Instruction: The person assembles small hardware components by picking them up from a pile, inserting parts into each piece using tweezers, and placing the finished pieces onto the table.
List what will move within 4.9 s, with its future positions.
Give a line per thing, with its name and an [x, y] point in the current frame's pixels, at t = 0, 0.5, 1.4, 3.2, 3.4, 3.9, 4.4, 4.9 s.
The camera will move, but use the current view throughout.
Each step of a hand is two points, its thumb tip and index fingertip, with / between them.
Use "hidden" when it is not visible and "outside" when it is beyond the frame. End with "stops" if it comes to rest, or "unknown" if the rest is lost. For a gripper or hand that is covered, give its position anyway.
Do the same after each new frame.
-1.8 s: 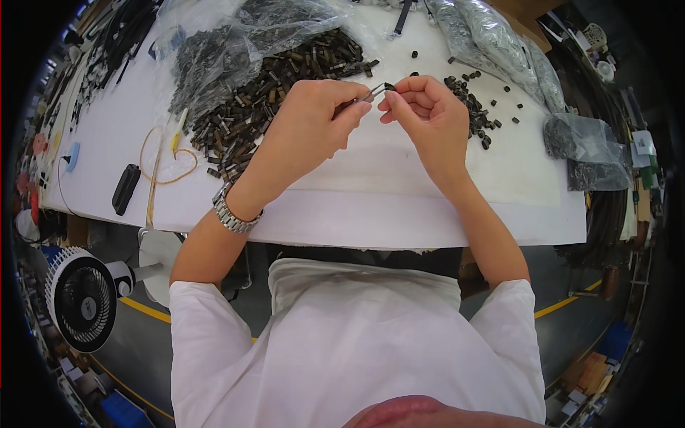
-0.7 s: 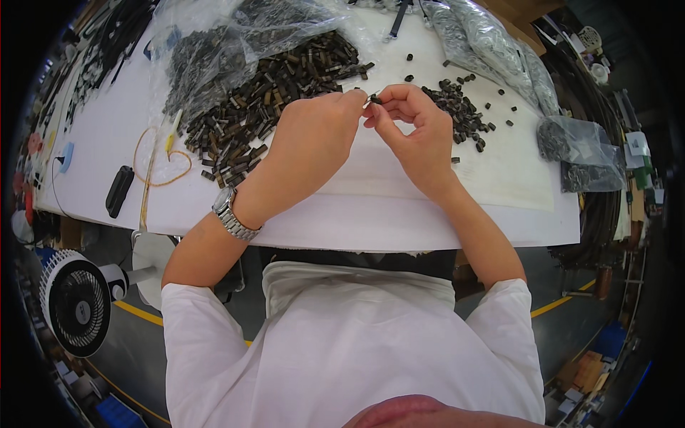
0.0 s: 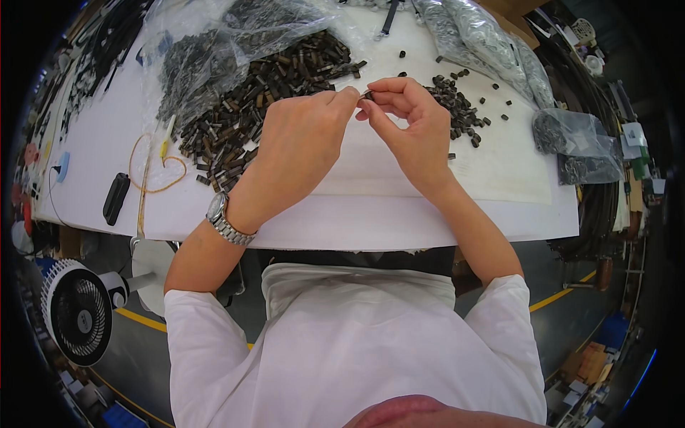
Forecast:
metal tweezers with yellow end: [361, 97] [350, 111] [356, 106] [343, 94] [342, 96] [349, 94] [358, 98] [354, 113]
small dark strap loop: [368, 95] [362, 110] [369, 101] hidden hidden hidden hidden hidden
small dark strap loop: [349, 91] [349, 91] [349, 91] [363, 116] [359, 116] [355, 102] [364, 95] [360, 98]
left hand: [340, 113]/[353, 98] [335, 112]/[336, 109] [351, 105]/[354, 125] [361, 117]/[361, 117] [354, 113]/[352, 114] [350, 100]/[345, 96] [353, 96]/[350, 94] [352, 98]/[353, 94]
right hand: [367, 104]/[373, 89] [371, 116]/[360, 105] [373, 108]/[366, 101] [372, 108]/[368, 110] [369, 107]/[364, 109] [363, 100]/[365, 110] [368, 95]/[364, 97] [372, 92]/[357, 96]

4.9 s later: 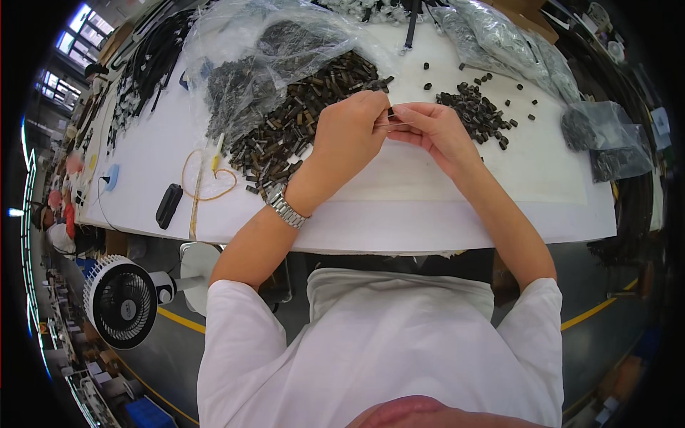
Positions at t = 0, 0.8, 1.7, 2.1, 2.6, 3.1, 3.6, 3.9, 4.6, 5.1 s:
metal tweezers with yellow end: [385, 125] [361, 101] [364, 106] [364, 101] [344, 97] [348, 98] [356, 95] [379, 102] [388, 117] [393, 111]
small dark strap loop: [390, 111] [392, 129] [387, 130] [390, 107] [389, 106] [388, 111] [396, 104] [408, 98] [405, 109] [403, 107]
left hand: [382, 112]/[382, 109] [389, 123]/[384, 122] [383, 134]/[376, 130] [384, 109]/[380, 110] [385, 111]/[390, 105] [382, 110]/[377, 105] [376, 100]/[376, 100] [380, 113]/[384, 107] [387, 125]/[388, 110] [386, 124]/[388, 111]
right hand: [400, 104]/[388, 109] [400, 128]/[395, 129] [395, 136]/[395, 137] [393, 110]/[396, 111] [399, 112]/[392, 101] [398, 114]/[391, 108] [405, 109]/[400, 105] [414, 104]/[415, 99] [408, 116]/[413, 108] [400, 116]/[411, 109]

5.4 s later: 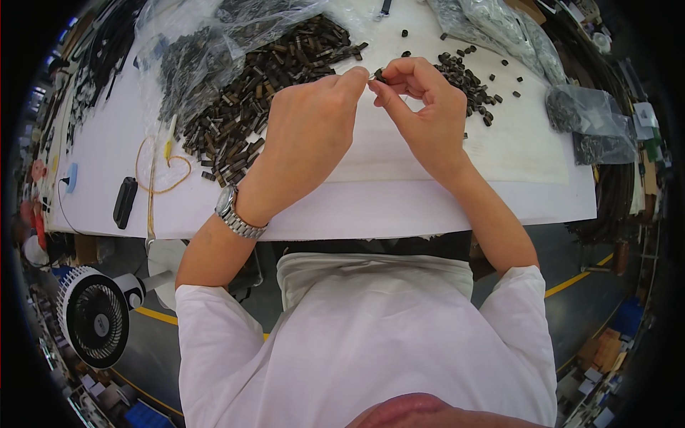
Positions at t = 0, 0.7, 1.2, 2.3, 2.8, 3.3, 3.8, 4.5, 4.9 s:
metal tweezers with yellow end: [370, 77] [367, 81] [355, 115] [360, 94] [305, 60] [311, 60] [326, 67] [335, 70] [337, 73]
small dark strap loop: [380, 76] [376, 81] [372, 112] [390, 89] hidden hidden hidden hidden hidden
left hand: [356, 92]/[362, 77] [339, 97]/[351, 90] [348, 119]/[348, 126] [357, 91]/[358, 90] [320, 61]/[316, 64] [328, 64]/[324, 63] [344, 76]/[345, 73] [342, 77]/[331, 79] [337, 79]/[327, 79]
right hand: [374, 86]/[385, 76] [378, 90]/[377, 74] [382, 109]/[364, 105] [398, 95]/[399, 88] [334, 99]/[343, 85] [347, 86]/[344, 78] [356, 65]/[345, 63] [349, 71]/[347, 72] [351, 75]/[356, 80]

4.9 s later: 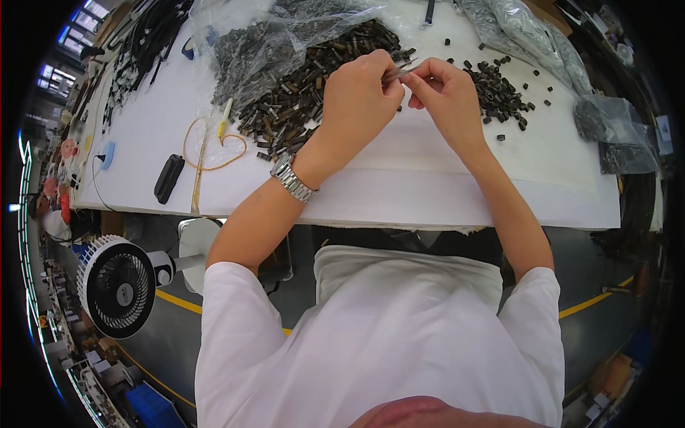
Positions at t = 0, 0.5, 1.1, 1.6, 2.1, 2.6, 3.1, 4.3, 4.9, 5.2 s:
metal tweezers with yellow end: [395, 74] [406, 84] [413, 94] [404, 82] [414, 87] [409, 92] [378, 73] [375, 69] [384, 83] [375, 69]
small dark strap loop: hidden [404, 84] [417, 87] [428, 91] [425, 87] [421, 83] [418, 79] [411, 83] stops
left hand: [395, 79]/[386, 78] [395, 82]/[392, 81] [408, 95]/[402, 93] [419, 96]/[411, 92] [427, 115]/[419, 112] [409, 100]/[397, 96] [410, 79]/[414, 76] [405, 82]/[402, 78] [399, 87]/[396, 84] [400, 79]/[400, 80]
right hand: [407, 76]/[410, 82] [414, 78]/[403, 79] [424, 89]/[418, 87] [433, 88]/[432, 92] [434, 107]/[436, 108] [417, 103]/[416, 100] [425, 82]/[426, 76] [422, 87]/[411, 85] [416, 92]/[409, 88] [418, 92]/[411, 91]

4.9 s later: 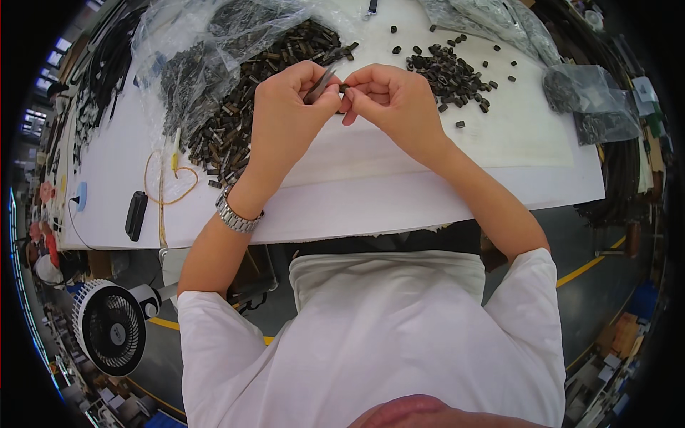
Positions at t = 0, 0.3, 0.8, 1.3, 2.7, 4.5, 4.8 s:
metal tweezers with yellow end: [318, 88] [307, 74] [337, 84] [342, 93] [346, 83] [337, 85] [334, 85]
small dark strap loop: [344, 89] [345, 85] [366, 68] [365, 75] [355, 79] [346, 78] [351, 81]
left hand: [334, 89]/[332, 86] [334, 80]/[336, 80] [346, 94]/[350, 89] [344, 102]/[345, 88] [334, 93]/[339, 83] [331, 83]/[336, 108] [338, 88]/[339, 103]
right hand: [353, 91]/[347, 87] [356, 90]/[350, 90] [372, 74]/[372, 72] [367, 83]/[373, 77] [350, 90]/[362, 78] [355, 90]/[353, 80] [357, 90]/[352, 86]

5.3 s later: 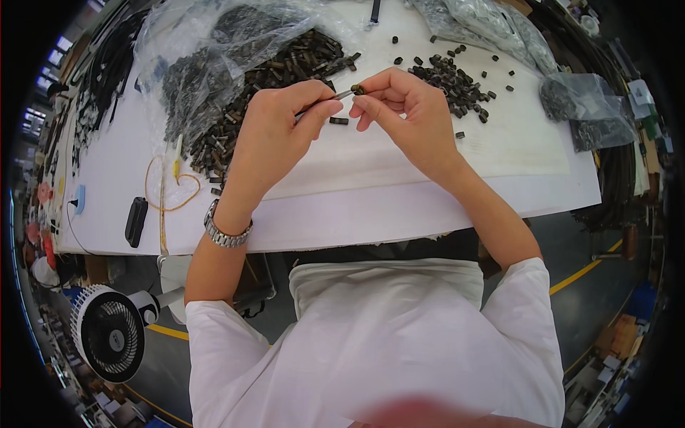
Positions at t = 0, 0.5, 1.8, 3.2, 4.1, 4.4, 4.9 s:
metal tweezers with yellow end: [334, 98] [349, 108] [347, 113] [316, 91] [322, 91] stops
small dark strap loop: [358, 90] [360, 103] [357, 110] hidden hidden hidden hidden
small dark strap loop: [338, 121] [338, 121] [338, 121] [338, 121] [344, 95] [341, 96] [339, 101]
left hand: [333, 104]/[329, 108] [343, 110]/[341, 138] [344, 116]/[338, 137] [324, 94]/[315, 97] [341, 101]/[340, 94] [338, 101]/[338, 98] [332, 98]/[327, 95]
right hand: [362, 99]/[363, 97] [371, 102]/[356, 105] [358, 121]/[348, 110] [421, 92]/[430, 86] [354, 88]/[347, 96] [351, 92]/[344, 98] [344, 103]/[343, 106]

